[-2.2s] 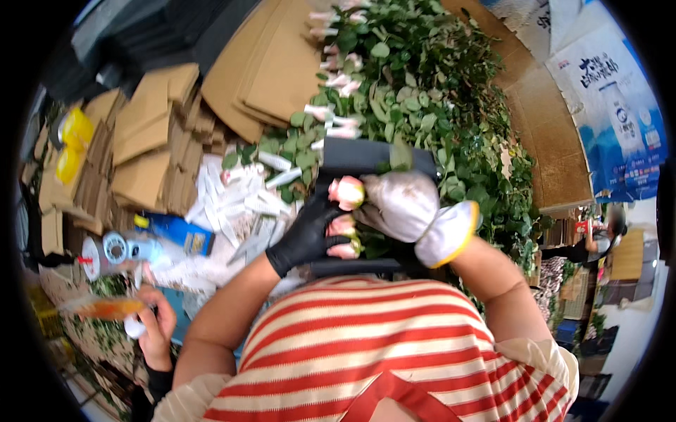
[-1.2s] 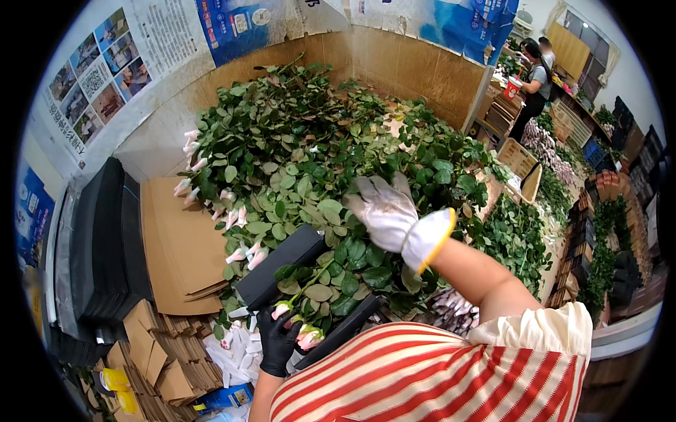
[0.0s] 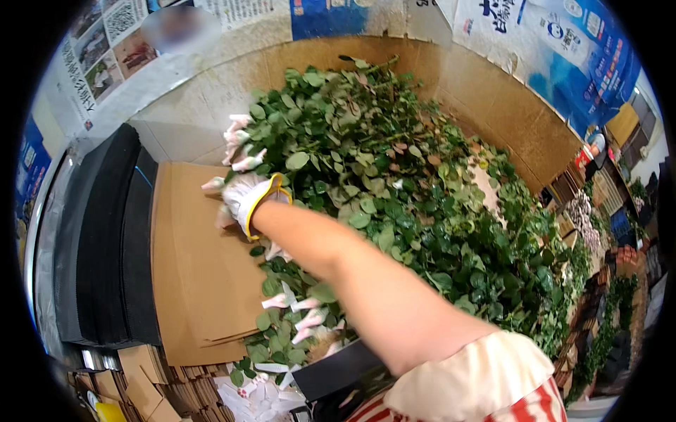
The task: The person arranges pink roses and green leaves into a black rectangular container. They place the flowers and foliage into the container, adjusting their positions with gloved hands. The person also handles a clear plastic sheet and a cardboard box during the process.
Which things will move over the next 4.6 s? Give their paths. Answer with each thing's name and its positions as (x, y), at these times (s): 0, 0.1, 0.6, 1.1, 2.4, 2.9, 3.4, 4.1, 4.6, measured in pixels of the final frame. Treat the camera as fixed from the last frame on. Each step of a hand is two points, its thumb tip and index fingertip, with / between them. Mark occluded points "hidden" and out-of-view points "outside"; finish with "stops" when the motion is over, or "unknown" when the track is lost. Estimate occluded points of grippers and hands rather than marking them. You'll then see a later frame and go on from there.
pink rose: (217, 186) (199, 180) hidden (393, 383) (334, 391) stops
white mesh bud sleeve: (210, 187) (188, 186) hidden (363, 380) hidden hidden hidden hidden hidden
left hand: (359, 394)/(357, 374) (358, 398)/(356, 378) (357, 397)/(347, 375) (346, 384)/(341, 374) outside (372, 410)/(365, 394) (375, 402)/(368, 389) outside/(370, 408) (374, 421)/(370, 403)
right hand: (222, 212)/(219, 199) (234, 180)/(234, 163) (586, 325)/(613, 268) (415, 362)/(414, 353) (458, 391)/(438, 390) (386, 407)/(382, 401) (403, 400)/(393, 394) (399, 395)/(389, 390) (402, 410)/(403, 405)

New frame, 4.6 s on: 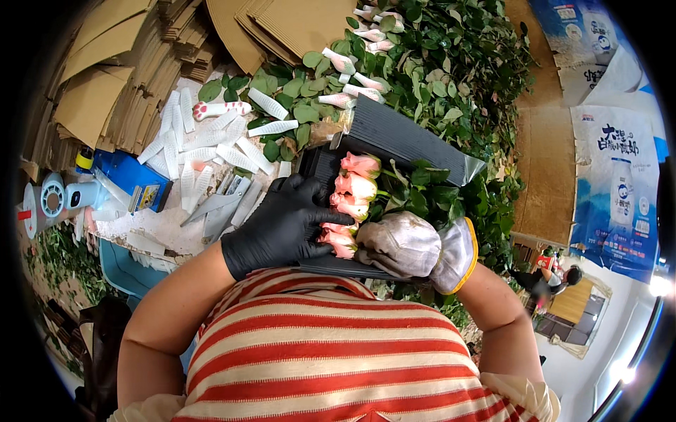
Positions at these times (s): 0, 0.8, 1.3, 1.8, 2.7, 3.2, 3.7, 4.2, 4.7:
small cardboard divider: outside outside outside outside outside outside outside outside (413, 267)
left hand: (328, 249)/(349, 219) (334, 246)/(349, 223) (282, 232)/(284, 216) (74, 340)/(74, 346) (279, 216)/(286, 201) (332, 237)/(353, 204) (335, 207)/(343, 201) (335, 212)/(340, 191) (331, 217)/(345, 188)
right hand: (367, 257)/(370, 251) (373, 224)/(375, 219) (381, 220)/(382, 214) (269, 169)/(263, 149) (366, 203)/(359, 184) (357, 226)/(363, 216) (382, 210)/(361, 182) (88, 44)/(98, 29) (431, 270)/(412, 253)

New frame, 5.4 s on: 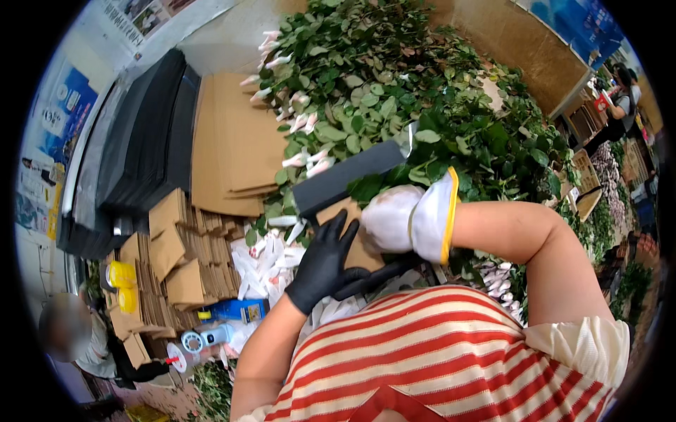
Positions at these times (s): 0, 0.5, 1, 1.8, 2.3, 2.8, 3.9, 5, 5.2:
black corrugated wrapper with clear film: (349, 185) (362, 210) (372, 206) (368, 212) (383, 206) (362, 231) (360, 230) (360, 234) (363, 240)
small cardboard divider: (352, 234) (371, 261) (371, 261) hidden hidden hidden hidden hidden hidden
silver stapler: (298, 291) (298, 291) (298, 291) (298, 291) (298, 291) (298, 291) (332, 277) (310, 259) (316, 236)
left hand: (360, 272)/(356, 222) (353, 276)/(348, 248) (354, 257)/(349, 220) (372, 261)/(359, 223) (366, 223)/(366, 218) (343, 285)/(333, 267) (327, 293)/(316, 271) (298, 272)/(304, 252) (296, 250)/(304, 221)
right hand: (380, 240)/(388, 231) (367, 238)/(364, 232) (371, 317)/(350, 300) (357, 235)/(338, 207) (358, 265)/(322, 225) (342, 242)/(328, 223) (343, 231)/(329, 223) (350, 218)/(330, 216) (350, 232)/(329, 224)

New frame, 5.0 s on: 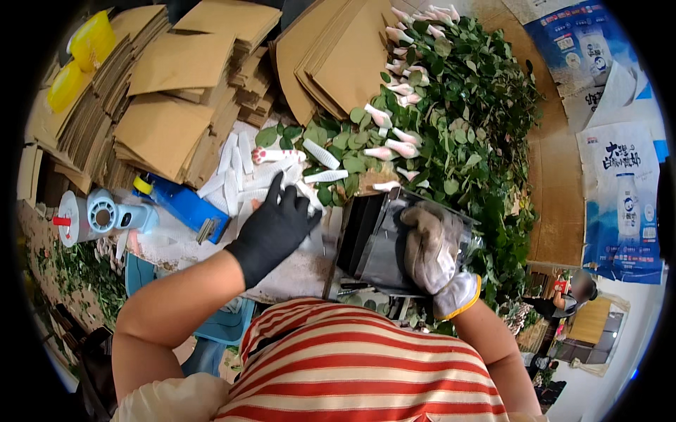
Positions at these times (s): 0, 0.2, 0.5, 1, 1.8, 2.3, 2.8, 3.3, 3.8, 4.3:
black corrugated wrapper with clear film: (399, 243) (398, 250) (407, 254) (406, 254) (407, 241) (413, 237) (410, 233) (412, 238) stops
silver stapler: (313, 216) (338, 196) (339, 198) (412, 206) (470, 272) (477, 273) (461, 264) (383, 311) (296, 252) (295, 256)
left hand: (296, 222)/(316, 206) (307, 195)/(342, 177) (304, 199)/(325, 179) (414, 221)/(408, 213) (414, 258)/(440, 238) (418, 252)/(443, 232) (418, 248)/(444, 226) (317, 244)/(318, 213) (209, 287)/(208, 267) (220, 232)/(226, 220)
right hand: (419, 229)/(415, 216) (408, 240)/(405, 220) (406, 242)/(406, 223) (453, 216)/(447, 205) (473, 293)/(473, 277) (483, 297)/(477, 279) (474, 282)/(470, 265) (397, 321)/(400, 306) (274, 290)/(276, 272) (286, 279)/(291, 287)

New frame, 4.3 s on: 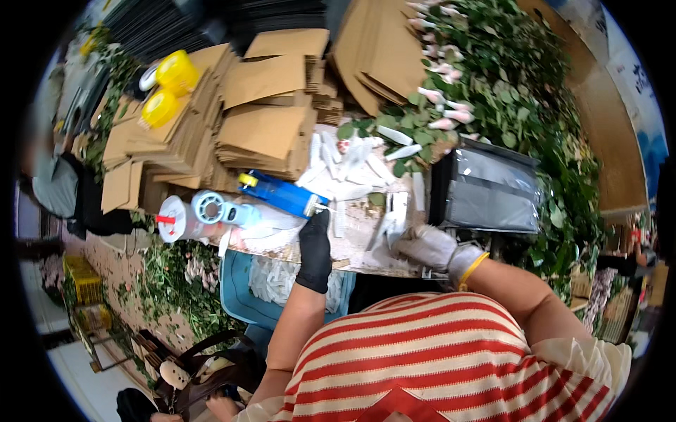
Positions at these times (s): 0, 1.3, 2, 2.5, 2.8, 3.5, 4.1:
black corrugated wrapper with clear film: (488, 190) (488, 190) (488, 190) (488, 190) (481, 186) (470, 177) (609, 217)
strip of clear tape: hidden hidden (332, 212) (463, 215) (482, 194) hidden hidden
left hand: (322, 214)/(324, 205) (541, 128)/(540, 117) (323, 220)/(324, 207) (436, 193)/(448, 171) (467, 170)/(475, 150) (385, 161)/(384, 147) (564, 173)/(575, 181)
right hand: (386, 242)/(391, 253) (480, 258)/(481, 255) (345, 215)/(347, 230) (486, 240)/(483, 248) (507, 224)/(521, 221) (455, 199)/(454, 166) (655, 190)/(638, 150)

